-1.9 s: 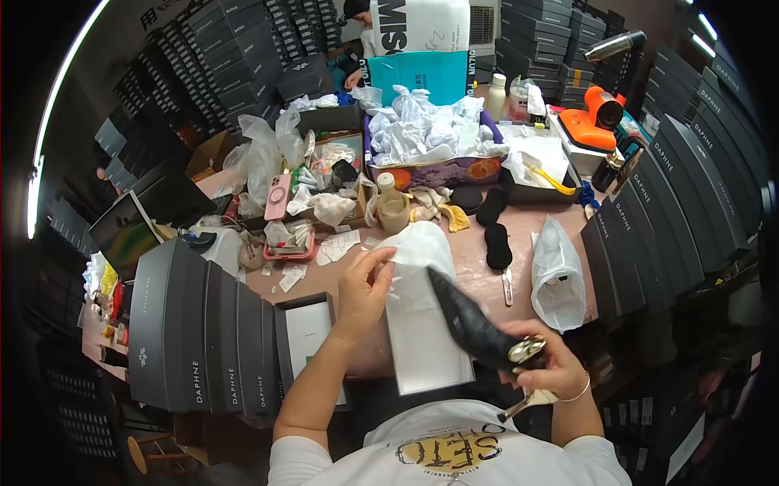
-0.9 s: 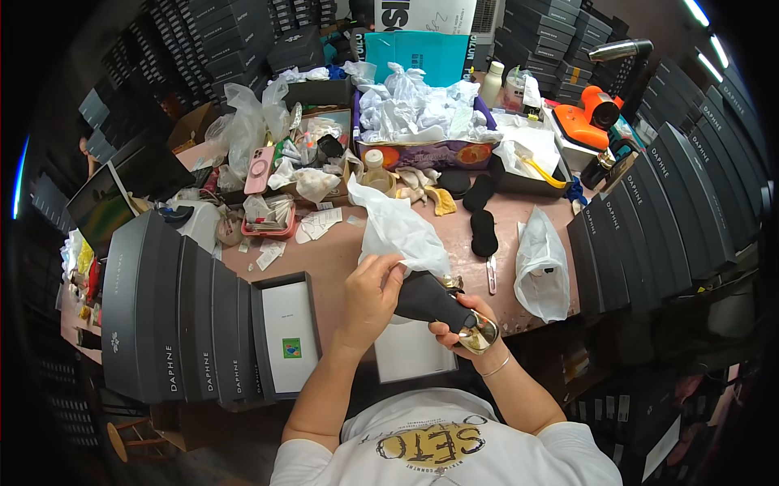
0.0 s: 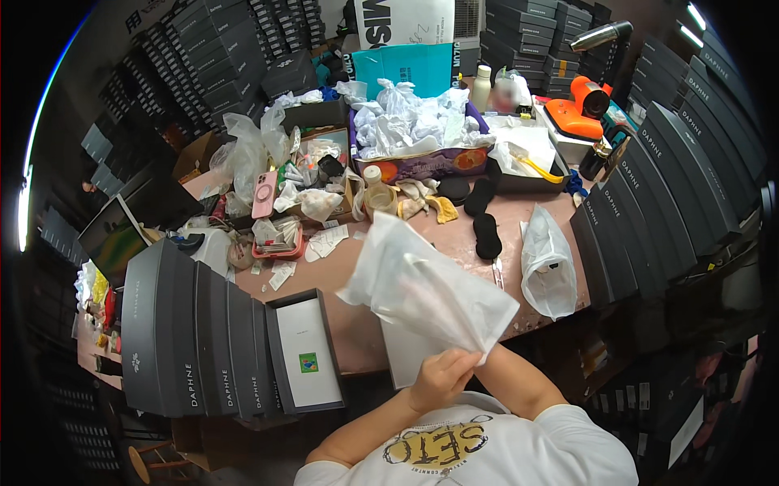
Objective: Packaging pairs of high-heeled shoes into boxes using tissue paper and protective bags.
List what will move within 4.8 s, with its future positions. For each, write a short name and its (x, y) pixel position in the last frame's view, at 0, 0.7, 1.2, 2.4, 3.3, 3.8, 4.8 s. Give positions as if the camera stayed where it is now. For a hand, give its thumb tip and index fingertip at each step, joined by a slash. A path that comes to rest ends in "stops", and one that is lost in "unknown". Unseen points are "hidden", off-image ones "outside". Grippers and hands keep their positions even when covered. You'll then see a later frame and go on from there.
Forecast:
black high-heeled shoe: (420, 298) (345, 308) hidden hidden hidden hidden hidden
white protective shoe bag: (426, 292) (363, 311) (405, 316) (398, 317) (398, 317) hidden hidden
shoe in white protective bag: (548, 265) (548, 265) (548, 265) (528, 272) (407, 291) (401, 318) hidden
gray shoebox base: (414, 346) (414, 346) (414, 346) (414, 346) (414, 346) (414, 346) (426, 333)
gray Daphne lid with green sticker inside: (306, 351) (306, 351) (306, 351) (306, 351) (306, 351) (303, 346) (423, 322)
left hand: (475, 370)/(483, 358) (331, 327)/(336, 313) (393, 368)/(389, 365) (480, 270)/(508, 277) (391, 302)/(404, 291) (340, 366)/(326, 357) (374, 336)/(383, 330)
right hand: (402, 304)/(397, 279) (382, 352)/(379, 322) (412, 342)/(419, 291) (530, 260)/(528, 243) (429, 329)/(431, 295) (425, 329)/(417, 298) (430, 304)/(431, 299)

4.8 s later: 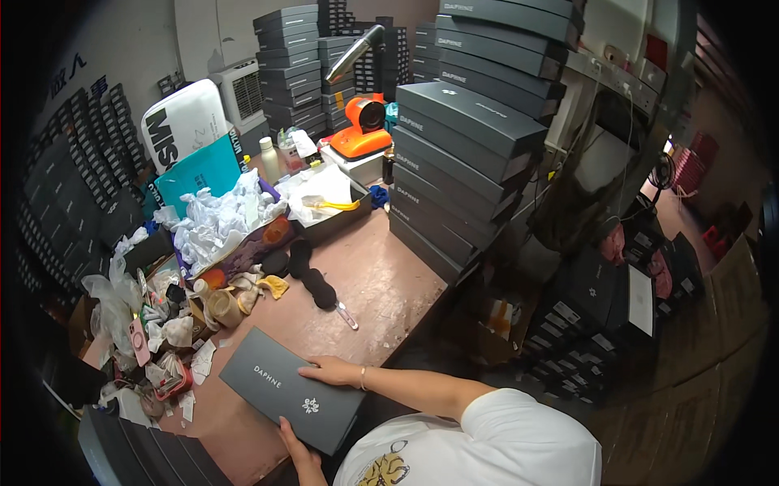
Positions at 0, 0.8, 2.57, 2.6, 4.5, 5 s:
shoe in white protective bag: hidden hidden hidden hidden (294, 375) (311, 386)
gray shoebox base: (296, 396) (293, 403) (277, 410) (285, 401) (295, 377) (295, 377)
gray Daphne lid with green sticker inside: (290, 389) (290, 395) (271, 403) (279, 395) (253, 428) (253, 428)
left hand: (279, 421)/(287, 412) (282, 427)/(287, 418) (256, 417)/(240, 415) (264, 405)/(254, 409) unknown
right hand: (300, 371)/(305, 366) (336, 402)/(326, 390) (284, 381)/(282, 380) (290, 368)/(289, 369) (315, 409)/(307, 398) (606, 296)/(627, 285)

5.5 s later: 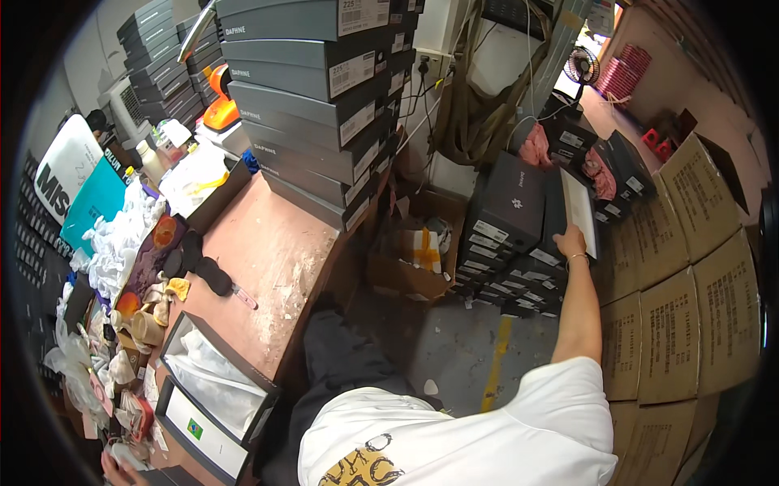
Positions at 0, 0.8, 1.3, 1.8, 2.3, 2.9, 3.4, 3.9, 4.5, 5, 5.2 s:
dark lid with white floral lettering: (554, 213) (464, 235) (142, 428) (172, 448) (155, 467) (137, 467) hidden hidden hidden hidden hidden
gray Daphne shoebox lid: hidden hidden hidden outside hidden hidden hidden hidden hidden (134, 460) (239, 373)
left hand: (119, 453)/(104, 448) (289, 355)/(278, 336) unknown
right hand: (556, 234)/(564, 227) (542, 279)/(523, 254) (171, 417)/(158, 406) (184, 377)/(182, 412) (172, 457)/(174, 456) (157, 458)/(161, 461) outside outside unknown

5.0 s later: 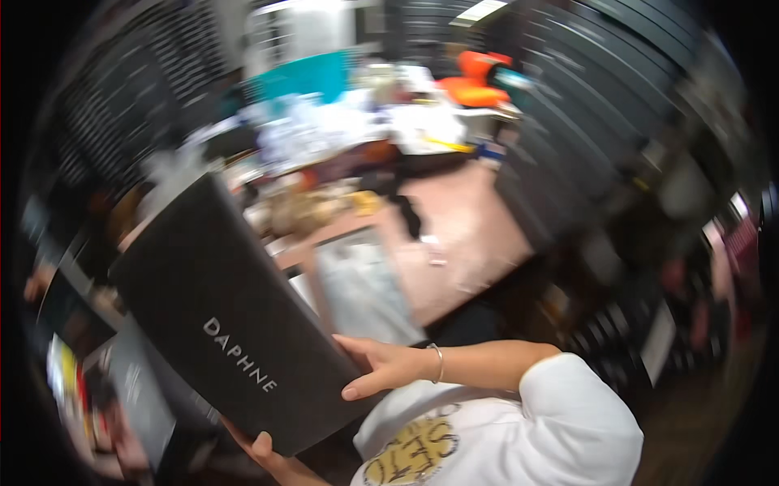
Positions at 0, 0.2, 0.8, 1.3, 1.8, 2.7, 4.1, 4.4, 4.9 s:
shoe in white protective bag: (365, 289) (365, 289) (365, 289) (365, 289) (365, 289) (365, 289) (335, 303) (330, 298) (344, 316)
gray Daphne shoebox lid: (231, 316) (435, 309) (663, 336) (670, 292) hidden hidden hidden hidden hidden
left hand: (256, 437)/(226, 390) (383, 364)/(371, 330) (431, 364)/(431, 339) (398, 337)/(391, 320) (169, 434)/(134, 449) (162, 475)/(145, 475) (328, 351)/(340, 330) (337, 357)/(307, 339) (342, 345)/(337, 324)
right hand: (344, 399)/(305, 346) (517, 384)/(507, 355) (635, 340)/(652, 336) (654, 308)/(668, 299) (384, 332)/(369, 309) (252, 430)/(228, 406) (356, 334)/(355, 320) (373, 323)/(376, 304) (359, 300)/(356, 288)

